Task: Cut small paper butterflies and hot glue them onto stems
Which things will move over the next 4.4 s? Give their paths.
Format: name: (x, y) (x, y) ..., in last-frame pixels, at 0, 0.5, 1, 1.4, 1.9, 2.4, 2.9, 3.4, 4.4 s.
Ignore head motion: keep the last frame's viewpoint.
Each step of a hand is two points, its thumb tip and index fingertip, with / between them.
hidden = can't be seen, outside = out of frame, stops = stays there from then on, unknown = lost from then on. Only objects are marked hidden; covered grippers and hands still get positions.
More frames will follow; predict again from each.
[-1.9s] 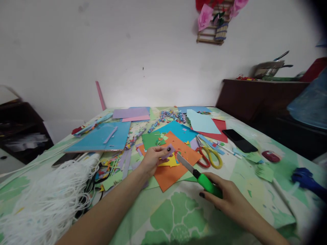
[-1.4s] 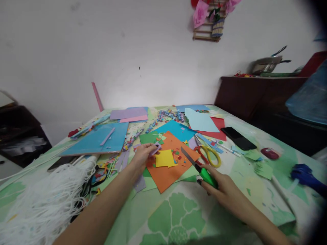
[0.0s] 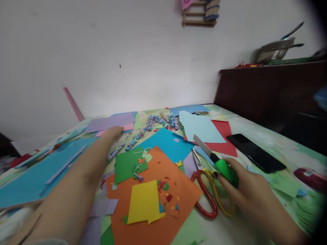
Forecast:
green-handled knife: (220, 163) (220, 161) (229, 162) (223, 173) (288, 153) (309, 157) (276, 155) (226, 166) (252, 200)
pink paper sheet: (123, 127) (111, 111) outside (8, 201) hidden hidden hidden hidden hidden
red paper sheet: (221, 140) (221, 140) (221, 140) (221, 140) (221, 140) (218, 123) (225, 137) stops
left hand: (129, 130)/(128, 125) (107, 108)/(106, 108) outside/(11, 85) (79, 202)/(88, 194) (195, 149)/(202, 144) (201, 117)/(200, 117) (175, 153)/(184, 143) (94, 199)/(95, 196) unknown
right hand: (218, 174)/(217, 164) (219, 174)/(220, 163) (228, 169)/(227, 166) (223, 181)/(221, 176) (270, 159)/(267, 149) (288, 159)/(286, 150) (261, 158)/(260, 148) (228, 175)/(224, 164) outside

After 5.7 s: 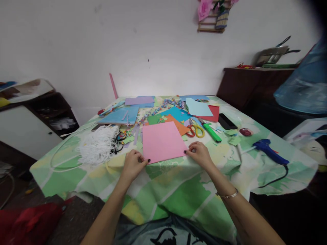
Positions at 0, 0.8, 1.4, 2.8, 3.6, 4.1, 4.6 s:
left hand: (147, 159)/(144, 162) (160, 164)/(166, 160) (165, 171)/(167, 162) (165, 162)/(162, 166) (147, 166)/(142, 172) (145, 167)/(141, 173) (140, 167)/(134, 173)
right hand: (187, 150)/(188, 153) (187, 150)/(188, 150) (171, 168)/(168, 160) (172, 159)/(173, 158) (191, 154)/(193, 153) (193, 148)/(192, 149) (179, 156)/(176, 155)

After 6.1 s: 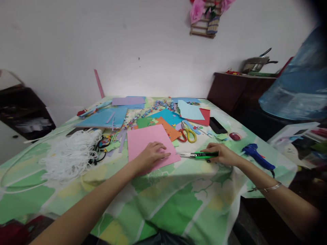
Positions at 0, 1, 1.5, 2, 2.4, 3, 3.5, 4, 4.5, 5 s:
green-handled knife: (202, 156) (202, 159) (203, 161) (202, 161) (202, 162) (201, 161) (201, 162) (199, 162) stops
left hand: (163, 157)/(170, 156) (163, 161)/(175, 160) (163, 161)/(175, 160) (163, 161)/(175, 159) (164, 161)/(175, 159) (163, 161)/(175, 159) (166, 162)/(172, 162) stops
right hand: (208, 160)/(200, 153) (213, 159)/(201, 155) (216, 162)/(204, 157) (214, 163)/(202, 157) (215, 163)/(202, 158) (213, 163)/(201, 158) (213, 162)/(201, 158) (212, 163)/(200, 158) (210, 162)/(198, 157) (209, 163)/(198, 159)

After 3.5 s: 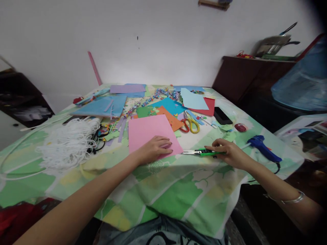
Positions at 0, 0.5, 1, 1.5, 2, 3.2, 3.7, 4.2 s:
green-handled knife: (203, 152) (201, 153) (200, 151) (200, 153) (198, 153) (196, 156) (197, 147) (197, 149)
left hand: (167, 153)/(174, 152) (168, 153)/(174, 153) (166, 154)/(173, 154) (166, 154)/(173, 154) (165, 153)/(172, 153) (166, 152)/(173, 151) (168, 145)/(173, 136) (162, 154)/(160, 155)
right hand: (216, 154)/(204, 149) (215, 154)/(203, 149) (213, 153)/(201, 148) (212, 154)/(200, 149) (212, 155)/(199, 150) (208, 158)/(196, 153) (209, 150)/(197, 144) (210, 151)/(198, 144)

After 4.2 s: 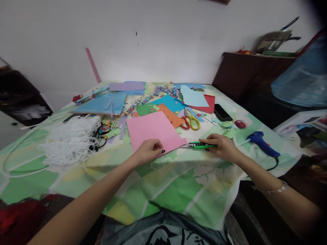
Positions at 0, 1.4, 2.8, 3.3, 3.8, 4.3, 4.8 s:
green-handled knife: (198, 145) (197, 145) (195, 148) (195, 148) (194, 149) (207, 140) (209, 140)
left hand: (164, 151)/(162, 151) (164, 151)/(171, 150) (163, 151)/(171, 148) (163, 150)/(171, 148) (163, 150)/(171, 149) (169, 148)/(172, 142) (179, 148)/(181, 142)
right hand: (210, 147)/(198, 141) (208, 145)/(196, 141) (208, 149)/(196, 145) (207, 150)/(195, 145) (207, 149)/(194, 145) (215, 146)/(206, 138) (216, 146)/(213, 138)

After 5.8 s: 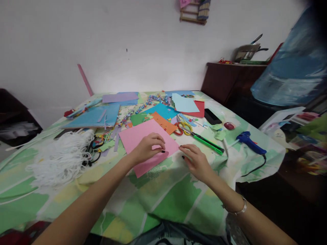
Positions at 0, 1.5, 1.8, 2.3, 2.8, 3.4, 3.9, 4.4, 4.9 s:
green-handled knife: (205, 142) (205, 142) (205, 142) (205, 142) (205, 142) (205, 142) (202, 141) (196, 166) (187, 173)
left hand: (165, 149)/(165, 151) (142, 174)/(146, 171) (143, 175)/(147, 172) (145, 175)/(152, 172) (162, 173)/(161, 162) (158, 172)/(160, 159) (149, 170)/(155, 169) unknown
right hand: (186, 156)/(177, 149) (172, 165)/(161, 159) (172, 165)/(160, 160) (165, 164)/(160, 157) (167, 165)/(160, 157) (184, 162)/(174, 155) (214, 147)/(209, 141) (203, 176)/(198, 165) (196, 183)/(190, 169)

